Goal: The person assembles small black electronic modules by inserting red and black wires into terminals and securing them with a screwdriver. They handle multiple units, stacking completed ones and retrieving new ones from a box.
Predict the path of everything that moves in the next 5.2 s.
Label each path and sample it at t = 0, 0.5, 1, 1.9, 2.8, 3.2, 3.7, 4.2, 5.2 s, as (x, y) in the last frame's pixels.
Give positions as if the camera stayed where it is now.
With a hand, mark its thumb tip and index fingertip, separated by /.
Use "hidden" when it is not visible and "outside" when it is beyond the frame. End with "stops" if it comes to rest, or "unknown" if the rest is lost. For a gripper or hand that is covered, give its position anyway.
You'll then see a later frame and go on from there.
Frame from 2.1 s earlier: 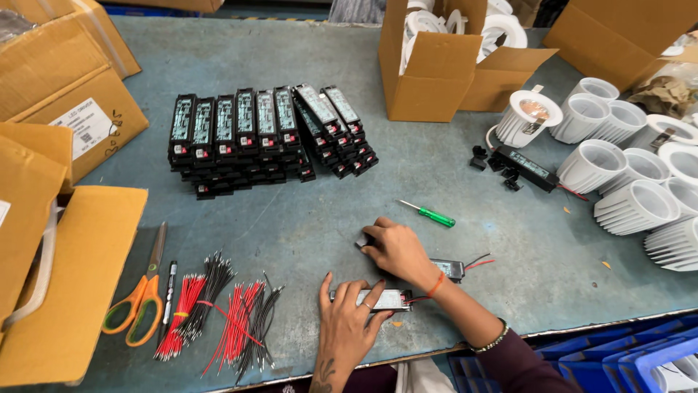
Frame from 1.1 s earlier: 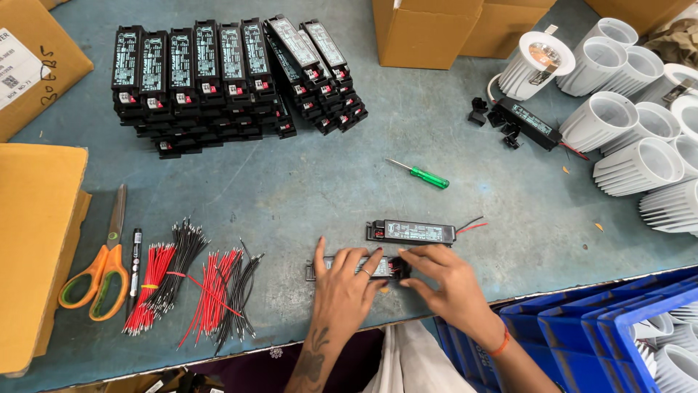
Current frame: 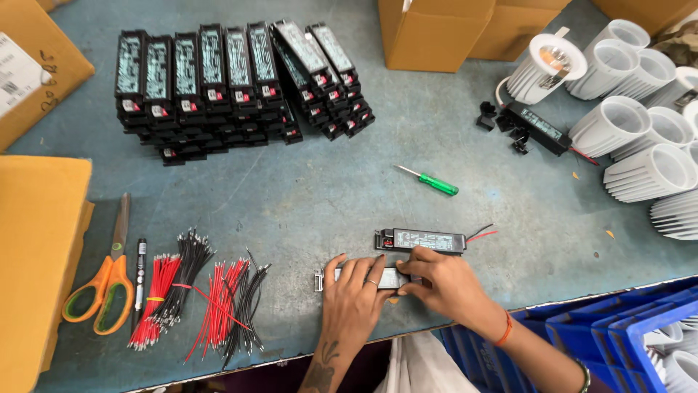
black LED driver with red and black leads: (365, 278) (373, 281) (365, 303) (374, 300) (323, 291) (336, 301) outside outside outside
black LED driver with red and black leads: (420, 241) (420, 241) (420, 241) (420, 241) (418, 243) (355, 272) outside outside outside
small black terminal cap: (406, 277) (387, 266) (366, 301) (374, 298) (312, 272) (310, 279) hidden hidden hidden
left hand: (393, 293)/(387, 261) (387, 287)/(365, 269) (373, 307)/(378, 284) (389, 318)/(375, 265) (316, 290)/(322, 269) (329, 290)/(328, 273) outside outside outside
right hand: (404, 292)/(402, 268) (382, 286)/(384, 261) (367, 318)/(368, 284) (373, 313)/(370, 282) (421, 260)/(432, 220) (373, 294)/(374, 265) (298, 371)/(280, 345) (329, 272)/(324, 261) (357, 262)/(350, 256)

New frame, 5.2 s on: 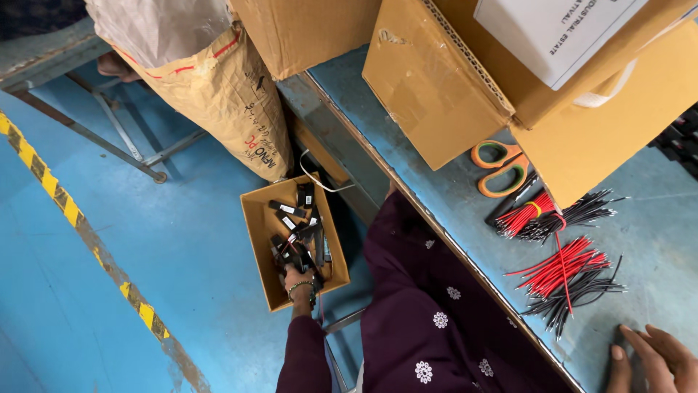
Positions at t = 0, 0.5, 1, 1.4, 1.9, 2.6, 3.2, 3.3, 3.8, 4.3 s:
left hand: (315, 264)/(291, 260) (310, 257)/(292, 255) (312, 256)/(298, 250) (317, 287)/(309, 278) (320, 270)/(320, 259) (572, 354)/(577, 352) (570, 352)/(572, 347) (576, 355)/(579, 349) (585, 358)/(582, 354) (595, 361)/(593, 358)
right hand: (618, 355)/(625, 345) (625, 362)/(628, 353) (621, 363)/(627, 351) (614, 349)/(621, 340) (655, 353)/(671, 332) outside outside outside outside outside

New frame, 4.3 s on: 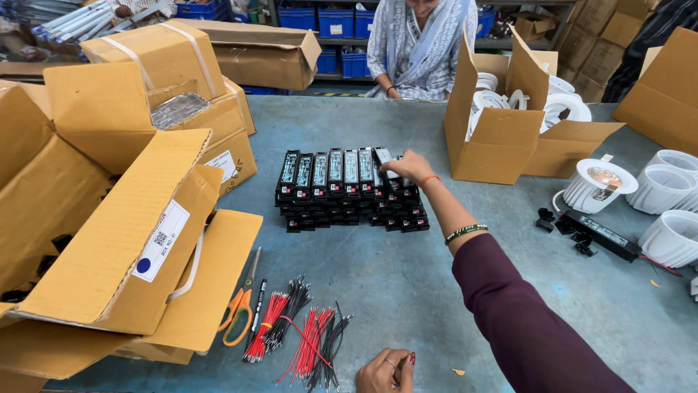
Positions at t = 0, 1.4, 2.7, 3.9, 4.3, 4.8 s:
set of three black LED drivers: (395, 168) (404, 168) (441, 292) (449, 301) stops
left hand: (408, 360)/(407, 358) (411, 359)/(408, 358) (438, 325)/(409, 286) (378, 172)/(330, 156) (381, 170)/(337, 150) (348, 146)/(338, 149)
right hand: (381, 169)/(403, 163) (390, 179)/(413, 158) (456, 287)/(469, 269) (452, 262)/(453, 255) stops

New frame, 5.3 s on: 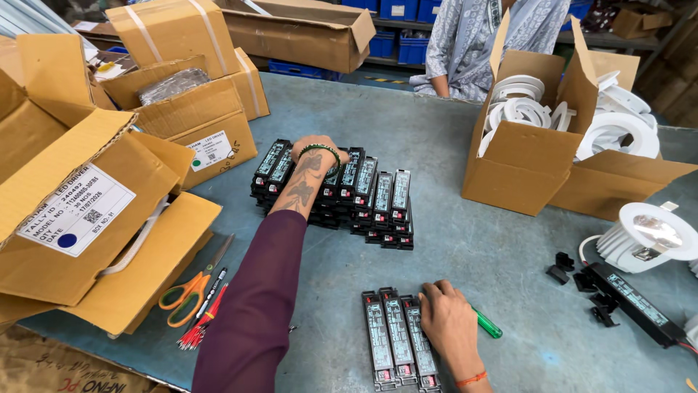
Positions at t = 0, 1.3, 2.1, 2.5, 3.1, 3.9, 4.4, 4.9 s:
set of three black LED drivers: (399, 336) (399, 336) (399, 336) (410, 332) (419, 337) stops
set of three black LED drivers: (318, 168) (334, 166) (341, 319) (350, 323) (360, 326) stops
left hand: (344, 161)/(324, 163) (367, 178)/(327, 130) (371, 330)/(321, 288) (374, 330)/(333, 287) (304, 382)/(281, 347) (279, 276)/(275, 260) (299, 168)/(257, 145) (316, 172)/(269, 140)
right hand: (423, 296)/(426, 289) (424, 292)/(428, 287) (429, 294)/(431, 288) (419, 301)/(428, 291) (439, 293)/(442, 282) (436, 295)/(441, 284) (435, 297)/(441, 285) (443, 295)/(448, 284)

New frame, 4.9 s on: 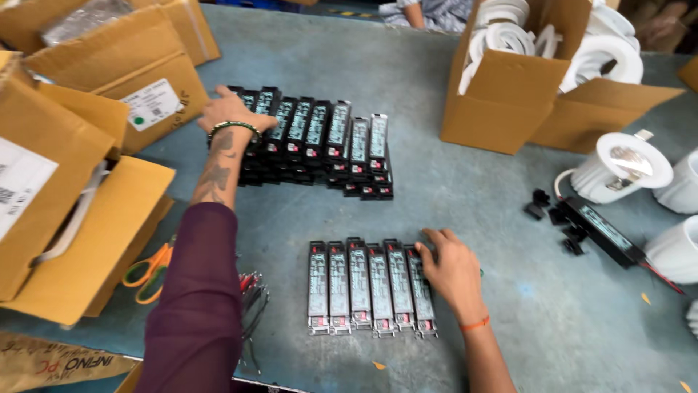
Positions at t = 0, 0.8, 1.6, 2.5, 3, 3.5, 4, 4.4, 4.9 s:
set of three black LED drivers: (401, 287) (401, 287) (401, 287) (427, 293) (423, 299) stops
set of three black LED drivers: (338, 286) (338, 286) (366, 287) (370, 292) (370, 292) (368, 293) (366, 294) (354, 299) (354, 299)
set of three black LED drivers: (244, 111) (270, 241) (298, 289) (307, 290) (297, 287) stops
loose bunch of red wires: (246, 286) (246, 286) (246, 286) (246, 286) (246, 286) (246, 286) (246, 286) (231, 300) (227, 303)
left hand: (275, 123)/(215, 88) (272, 256)/(231, 215) (323, 299)/(262, 263) (355, 292)/(322, 255) (358, 319)/(334, 265) (375, 343)/(378, 294) (372, 341)/(369, 298) (219, 336)/(227, 305) (206, 338)/(216, 314)
right hand: (420, 246)/(425, 234) (424, 240)/(429, 230) (332, 306)/(334, 276) (443, 304)/(455, 278) (444, 289)/(447, 265) (346, 255)/(339, 243) (344, 256)/(337, 242) (276, 316)/(245, 305) (270, 317)/(251, 308)

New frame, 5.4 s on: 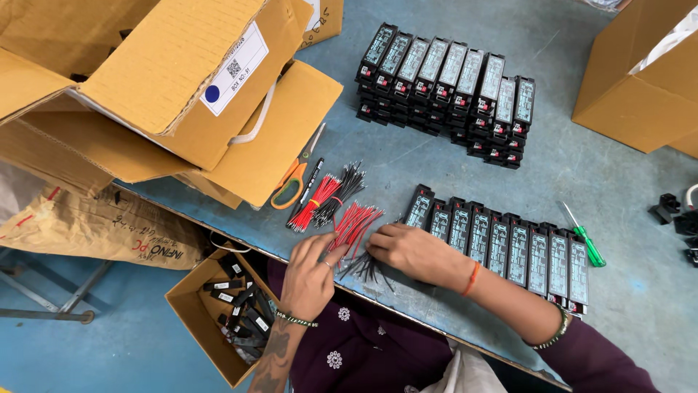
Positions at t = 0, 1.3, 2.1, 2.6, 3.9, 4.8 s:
loose bunch of black wires: (369, 264) (372, 230) (372, 224) (355, 233) (411, 287) (370, 234)
loose bunch of red wires: (353, 227) (335, 237) stops
left hand: (329, 265)/(344, 244) (363, 207)/(377, 212) (360, 209)/(370, 206) (338, 217)/(350, 216) (411, 281)/(417, 294) (378, 236)/(382, 235)
right hand: (388, 259)/(373, 250) (374, 226)/(363, 234) (384, 243)/(386, 213) (378, 256)/(382, 248) (432, 262)/(422, 243) (576, 250)/(578, 246)

